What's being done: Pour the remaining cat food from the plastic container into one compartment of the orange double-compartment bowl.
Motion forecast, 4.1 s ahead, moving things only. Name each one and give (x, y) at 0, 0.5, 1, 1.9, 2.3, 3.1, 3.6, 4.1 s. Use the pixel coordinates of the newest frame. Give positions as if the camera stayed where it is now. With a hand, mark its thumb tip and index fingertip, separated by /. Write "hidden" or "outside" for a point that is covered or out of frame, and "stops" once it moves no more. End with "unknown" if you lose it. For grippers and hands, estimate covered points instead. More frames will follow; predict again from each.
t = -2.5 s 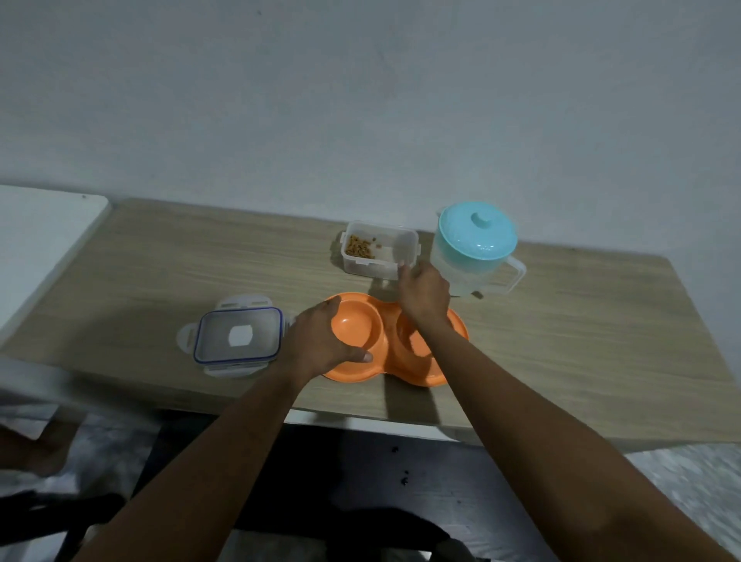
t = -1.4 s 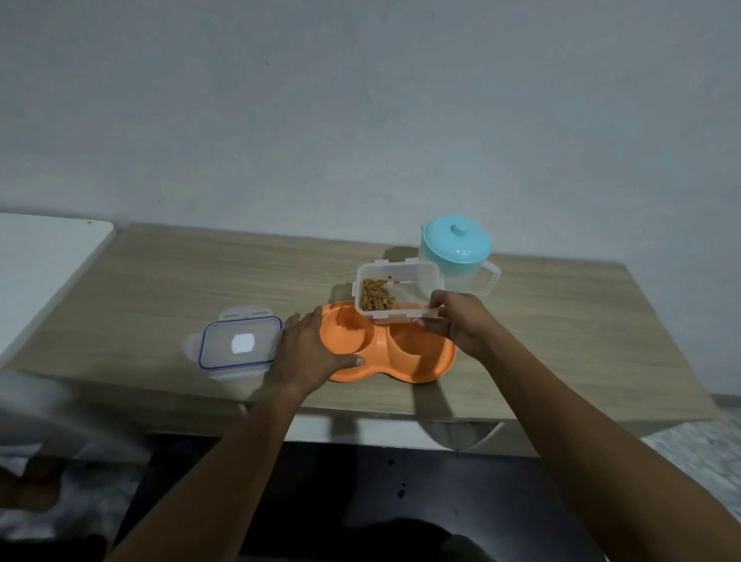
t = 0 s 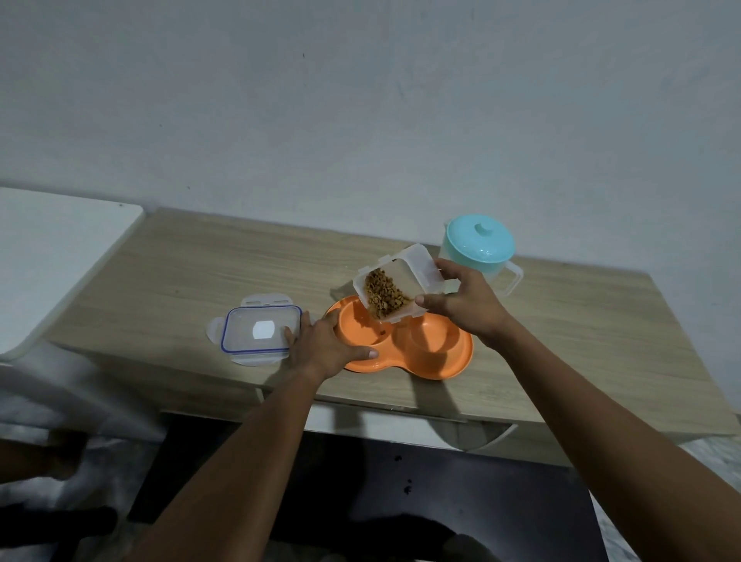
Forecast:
clear plastic cat food container: (398, 284) (397, 281) (395, 280) (398, 277) (398, 281) (401, 278) (401, 268) (381, 260)
right hand: (417, 298)/(424, 264) (418, 296)/(423, 264) (417, 294)/(422, 262) (419, 291)/(424, 258) (419, 295)/(426, 261) (421, 295)/(430, 265) (426, 280)/(430, 276) (400, 270)/(398, 270)

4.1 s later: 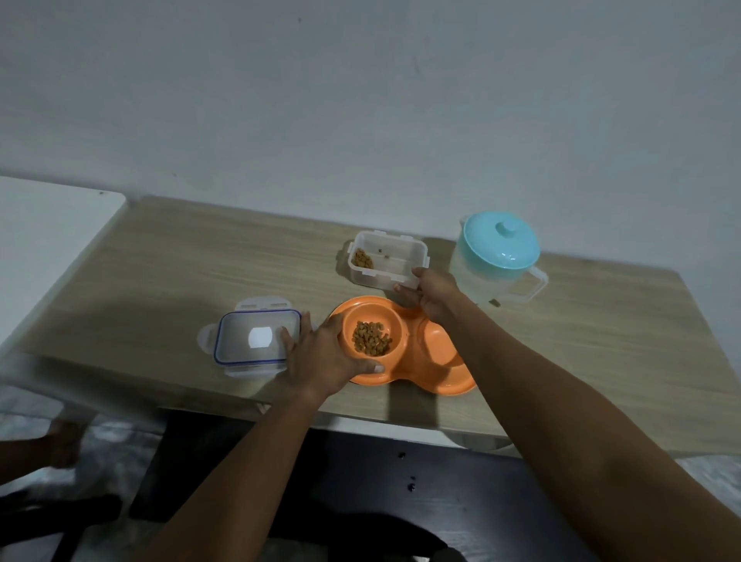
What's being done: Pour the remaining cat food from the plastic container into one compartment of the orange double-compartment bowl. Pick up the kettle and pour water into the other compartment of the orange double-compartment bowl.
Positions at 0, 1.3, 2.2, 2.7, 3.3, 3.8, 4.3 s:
clear pitcher with blue lid: (494, 257) (509, 267) (526, 345) (530, 355) (536, 355) (537, 353) (543, 358)
left hand: (385, 365)/(347, 309) (405, 362)/(366, 301) stops
right hand: (409, 273)/(408, 272) (541, 258)/(536, 279) (563, 315)/(561, 347) (562, 324)/(564, 353) (564, 319)/(573, 354) (568, 316)/(572, 348) (570, 320)/(580, 355)

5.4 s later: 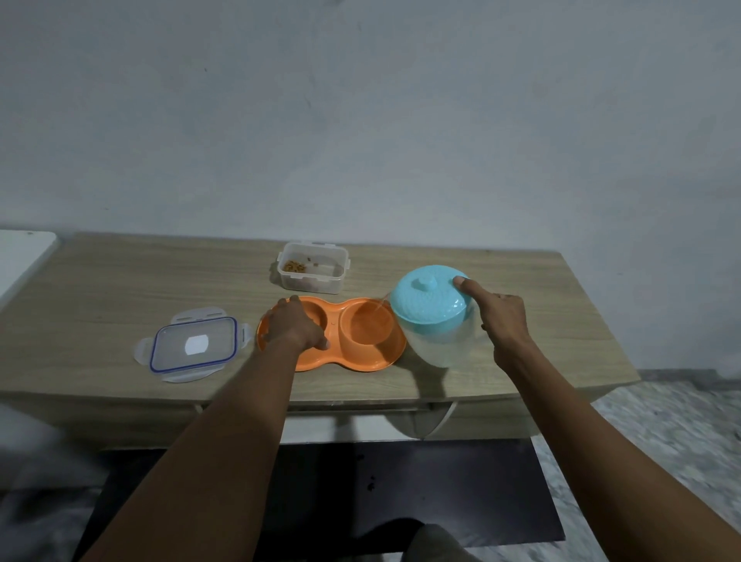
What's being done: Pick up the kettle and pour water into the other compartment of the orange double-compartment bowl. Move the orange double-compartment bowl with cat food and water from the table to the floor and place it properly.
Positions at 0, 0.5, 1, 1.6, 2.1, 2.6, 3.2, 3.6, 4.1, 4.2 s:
orange double-compartment pet bowl: (332, 334) (332, 334) (332, 334) (335, 334) (344, 332) (468, 329) (689, 353) outside outside outside
clear pitcher with blue lid: (435, 313) (408, 254) (389, 248) (390, 250) (390, 250) (390, 250) (390, 250) (390, 250) hidden hidden
left hand: (329, 347)/(291, 299) (331, 345)/(291, 296) (328, 345)/(290, 296) (280, 317)/(275, 322) (284, 314)/(287, 321) (425, 309)/(413, 306) (663, 335)/(639, 333) (728, 319)/(704, 317) outside/(726, 307) outside/(723, 315)
right hand: (457, 281)/(466, 311) (432, 230)/(438, 248) (415, 226)/(413, 248) (400, 319)/(395, 340) (403, 328)/(409, 328) (543, 330)/(539, 329) outside outside outside outside

